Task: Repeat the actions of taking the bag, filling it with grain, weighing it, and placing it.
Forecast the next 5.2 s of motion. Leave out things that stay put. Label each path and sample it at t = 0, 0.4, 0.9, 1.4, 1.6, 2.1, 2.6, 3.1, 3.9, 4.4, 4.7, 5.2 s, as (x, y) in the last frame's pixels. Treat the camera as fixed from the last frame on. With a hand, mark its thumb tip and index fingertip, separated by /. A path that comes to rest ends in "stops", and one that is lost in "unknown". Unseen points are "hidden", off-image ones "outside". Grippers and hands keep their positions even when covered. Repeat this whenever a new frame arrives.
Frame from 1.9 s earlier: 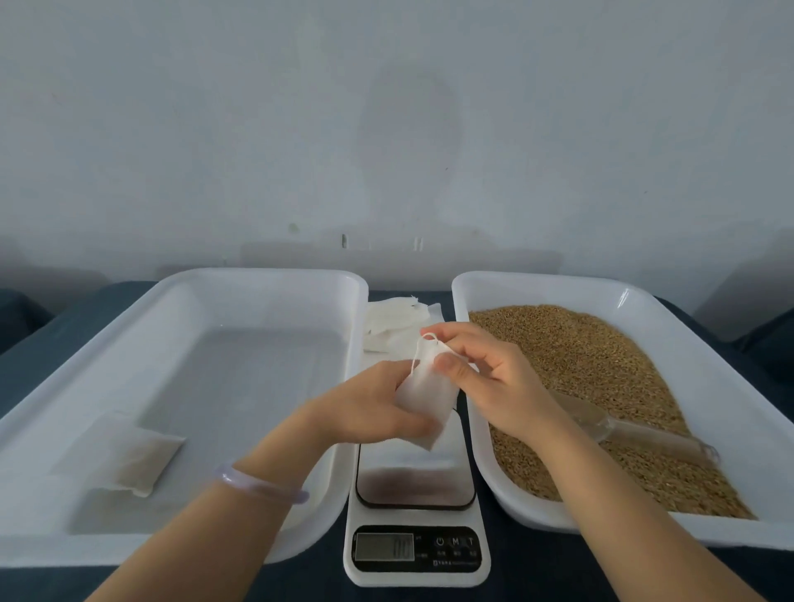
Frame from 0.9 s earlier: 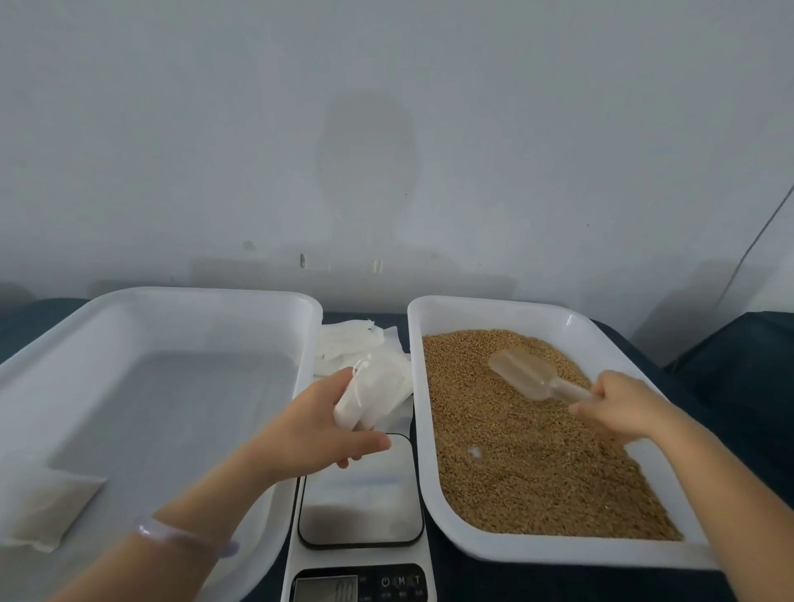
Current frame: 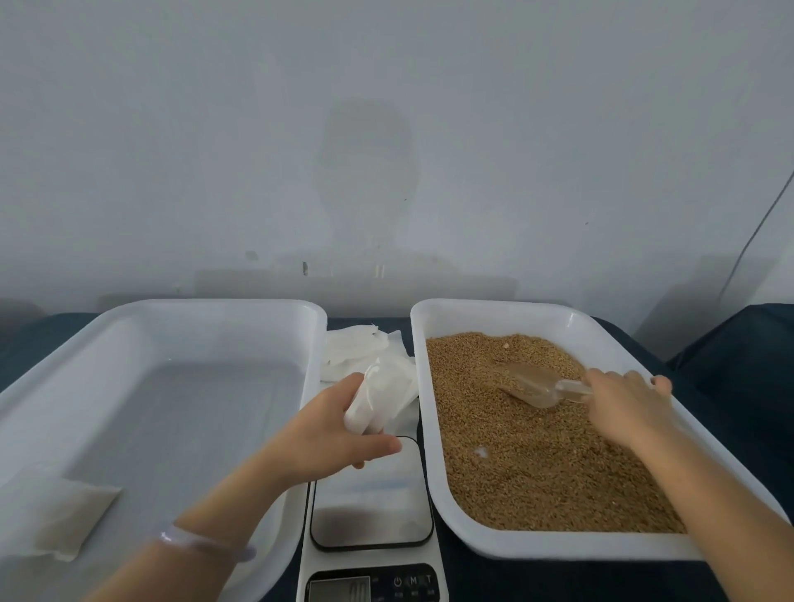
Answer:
clear plastic scoop: (548, 389) (548, 408) (547, 403) (618, 361) (623, 370) (618, 359) (607, 357) (608, 368) (545, 477) stops
white drawstring bag: (380, 395) (382, 396) (416, 387) (486, 387) (486, 389) (495, 398) (491, 396) (476, 390) (414, 390) (374, 385) (373, 395) (407, 387)
left hand: (400, 440)/(391, 400) (401, 441)/(382, 426) (444, 429)/(422, 392) (506, 417)/(479, 396) (504, 417)/(478, 398) (509, 423)/(484, 396) (500, 420)/(485, 403) (499, 411)/(478, 404) (427, 336)/(444, 375) (387, 387)/(387, 376) (370, 412)/(361, 413) (388, 415)/(372, 367)
right hand: (591, 390)/(580, 384) (583, 402)/(572, 389) (581, 396)/(572, 386) (670, 363)/(646, 346) (673, 355)/(650, 343) (654, 325)/(643, 322) (650, 329)/(634, 320) (655, 363)/(632, 344) (480, 392)/(461, 379) (373, 395)/(372, 376) (373, 418)/(370, 399) (406, 393)/(397, 381)

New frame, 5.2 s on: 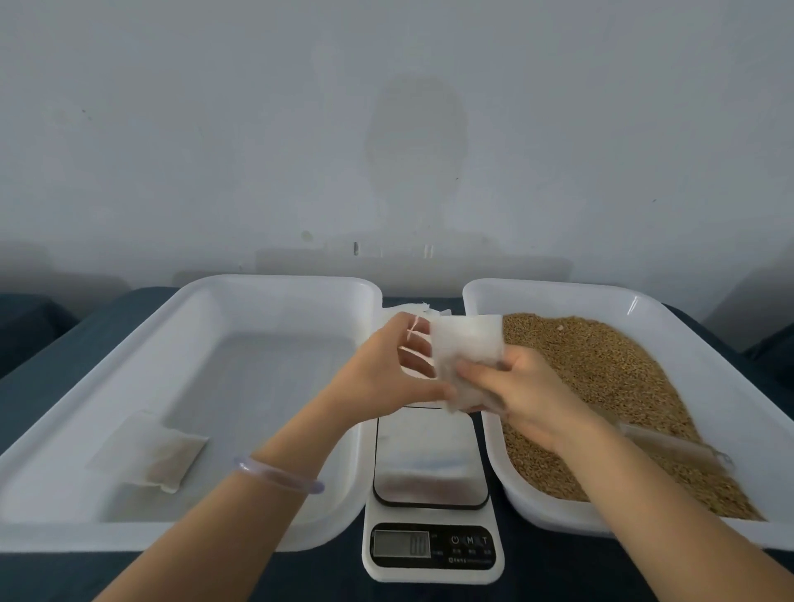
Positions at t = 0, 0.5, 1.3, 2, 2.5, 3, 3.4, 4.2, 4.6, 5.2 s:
white drawstring bag: (468, 360) (564, 389) (583, 375) (466, 361) (432, 410) (433, 423) stops
left hand: (449, 385)/(434, 339) (427, 366)/(421, 352) (429, 375)/(426, 363) (447, 331)/(459, 334) (428, 412)/(412, 408) (422, 415)/(408, 424) (421, 418)/(405, 427) (428, 412)/(402, 418) (429, 411)/(408, 414) (428, 414)/(406, 424)
right hand: (467, 364)/(455, 354) (547, 402)/(552, 400) (562, 371)/(559, 355) (448, 361)/(426, 335) (429, 378)/(445, 408) (434, 419)/(455, 429) (429, 422)/(449, 430) (428, 433)/(424, 402) (424, 434)/(424, 401) (430, 426)/(430, 409)

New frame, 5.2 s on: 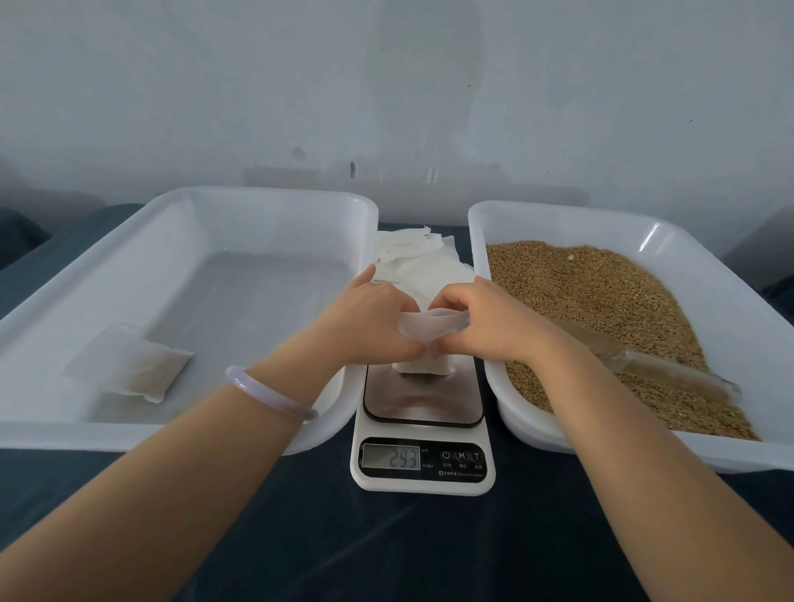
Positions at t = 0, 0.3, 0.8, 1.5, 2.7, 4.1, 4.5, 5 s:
white drawstring bag: (429, 339) (428, 327) (391, 285) (144, 352) (139, 325) stops
white drawstring bag: hidden hidden hidden hidden hidden (436, 256) (433, 276) (453, 282)
left hand: (424, 332)/(400, 340) (425, 323)/(406, 335) (397, 281)/(366, 285) (138, 341)/(139, 341) (430, 287)/(433, 291) (442, 207)/(437, 274) (435, 241)/(419, 279) (455, 271)/(455, 287)
right hand: (426, 344)/(427, 326) (425, 318)/(428, 320) (413, 309)/(415, 283) (419, 313)/(414, 295) (447, 271)/(441, 249) (439, 263)/(436, 245) (451, 256)/(466, 218) (461, 250)/(467, 243)

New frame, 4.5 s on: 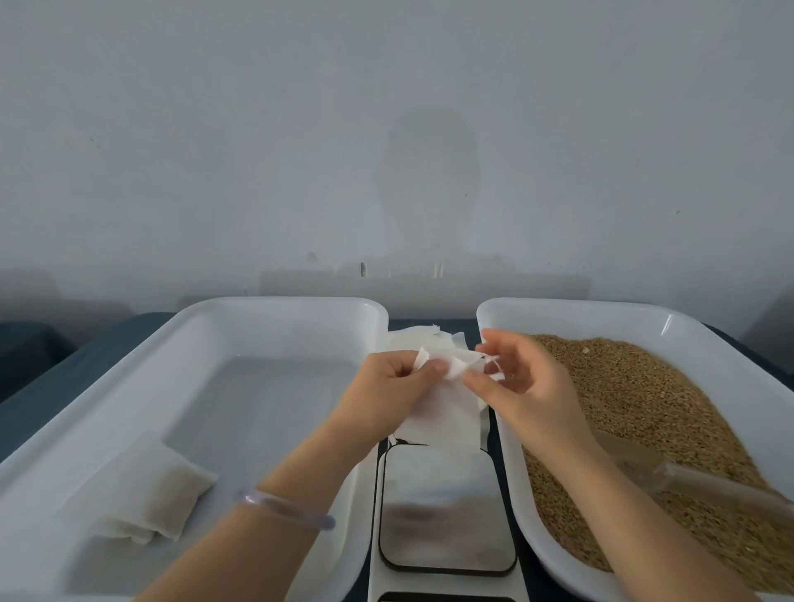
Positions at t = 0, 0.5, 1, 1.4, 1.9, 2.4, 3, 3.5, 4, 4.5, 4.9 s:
clear plastic scoop: (665, 475) (665, 475) (665, 475) (665, 475) (665, 475) (665, 475) (665, 475) (665, 475) (644, 461) (595, 416) (603, 458)
white drawstring bag: (447, 395) (468, 404) (469, 405) (453, 446) (467, 430) (440, 477) (447, 435) (462, 461) (459, 450) (476, 427) (472, 419)
left hand: (445, 359)/(433, 396) (469, 391)/(470, 408) (459, 427)/(441, 421) (463, 446)/(459, 449) (494, 453)/(475, 387) (484, 482)/(481, 462) (488, 465)/(493, 449) (493, 482)/(505, 459) (513, 443)/(494, 426) (481, 423)/(490, 406) (508, 442)/(490, 387)
right hand: (463, 373)/(475, 335) (473, 370)/(479, 366) (488, 356)/(491, 405) (481, 446)/(456, 420) (465, 401)/(465, 429) (464, 441)/(461, 455) (470, 407)/(460, 430) (530, 407)/(500, 379) (676, 490)/(679, 482) (619, 450)/(619, 429) (642, 482)/(629, 458)

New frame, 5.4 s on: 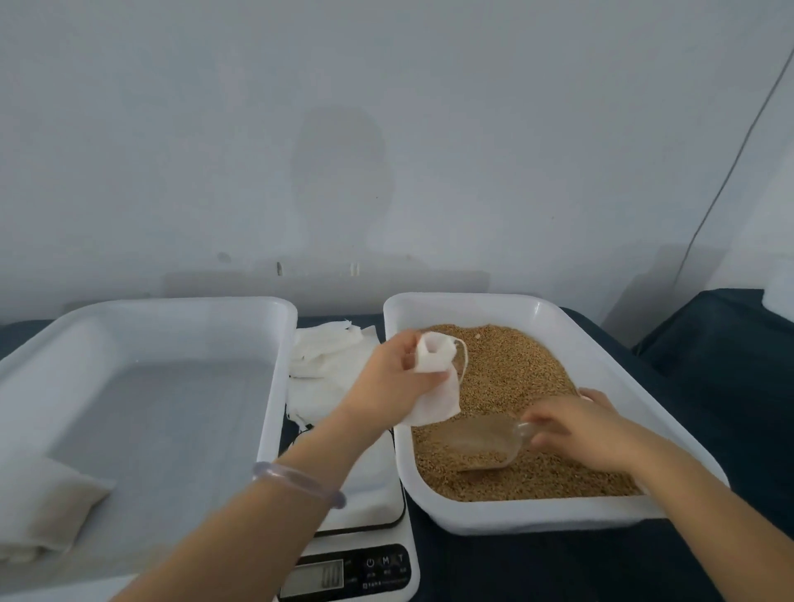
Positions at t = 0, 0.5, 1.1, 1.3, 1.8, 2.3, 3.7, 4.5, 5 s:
clear plastic scoop: (499, 438) (567, 381) (542, 395) (549, 389) (545, 389) (519, 384) (557, 428) (530, 389) (556, 406)
white drawstring bag: (433, 382) (447, 401) (456, 415) (462, 403) (470, 412) (468, 416) (459, 412) stops
left hand: (446, 367)/(443, 350) (457, 403)/(451, 376) (475, 420)/(464, 381) (491, 431)/(471, 373) (499, 440)/(471, 385) (490, 429)/(457, 376) (451, 414)/(458, 379) (455, 417)/(445, 423) (443, 405)/(439, 410)
right hand: (524, 437)/(513, 429) (614, 393)/(593, 366) (572, 383)/(551, 365) (578, 376)/(556, 359) (566, 363)/(547, 349) (544, 351)/(531, 350) (591, 421)/(574, 402) (556, 364)/(539, 346) (581, 405)/(579, 397)

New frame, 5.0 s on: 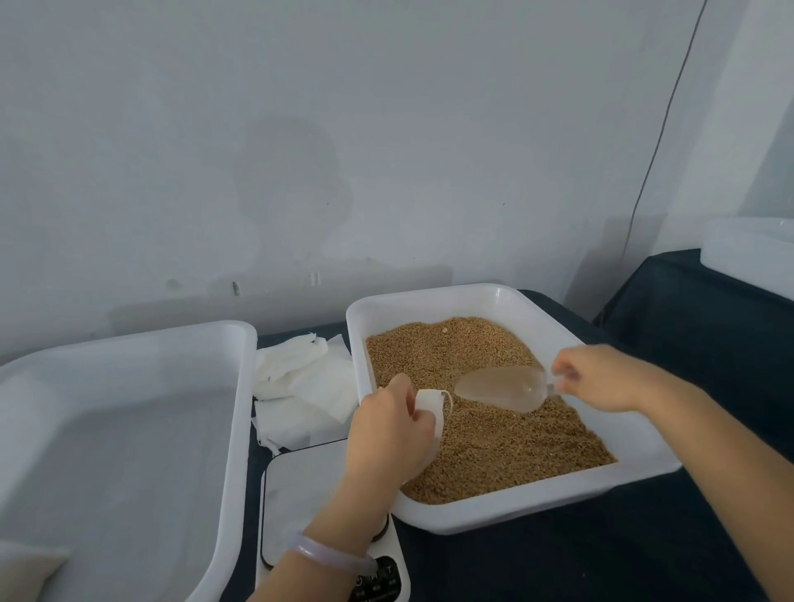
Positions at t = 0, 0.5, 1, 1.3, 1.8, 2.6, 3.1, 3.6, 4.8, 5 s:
clear plastic scoop: (524, 389) (504, 427) stops
white drawstring bag: (431, 416) (391, 378) (316, 389) (316, 431) (319, 459) (316, 463) (315, 453) (314, 454) (305, 437) (299, 434)
left hand: (414, 406)/(409, 412) (371, 359)/(350, 370) (315, 387)/(305, 373) (317, 435)/(290, 439) (314, 461)/(287, 463) (313, 457)/(292, 464) (312, 445)/(301, 437) (304, 449)/(303, 438) (306, 441)/(280, 452) (296, 428)/(264, 444)
right hand: (547, 384)/(545, 376) (457, 383)/(447, 366) (328, 370)/(319, 379) (305, 447)/(333, 444) (332, 448)/(348, 452) (308, 467)/(334, 458) (302, 465)/(293, 415) (303, 466)/(293, 418) (295, 428)/(294, 422) (285, 422)/(293, 393)

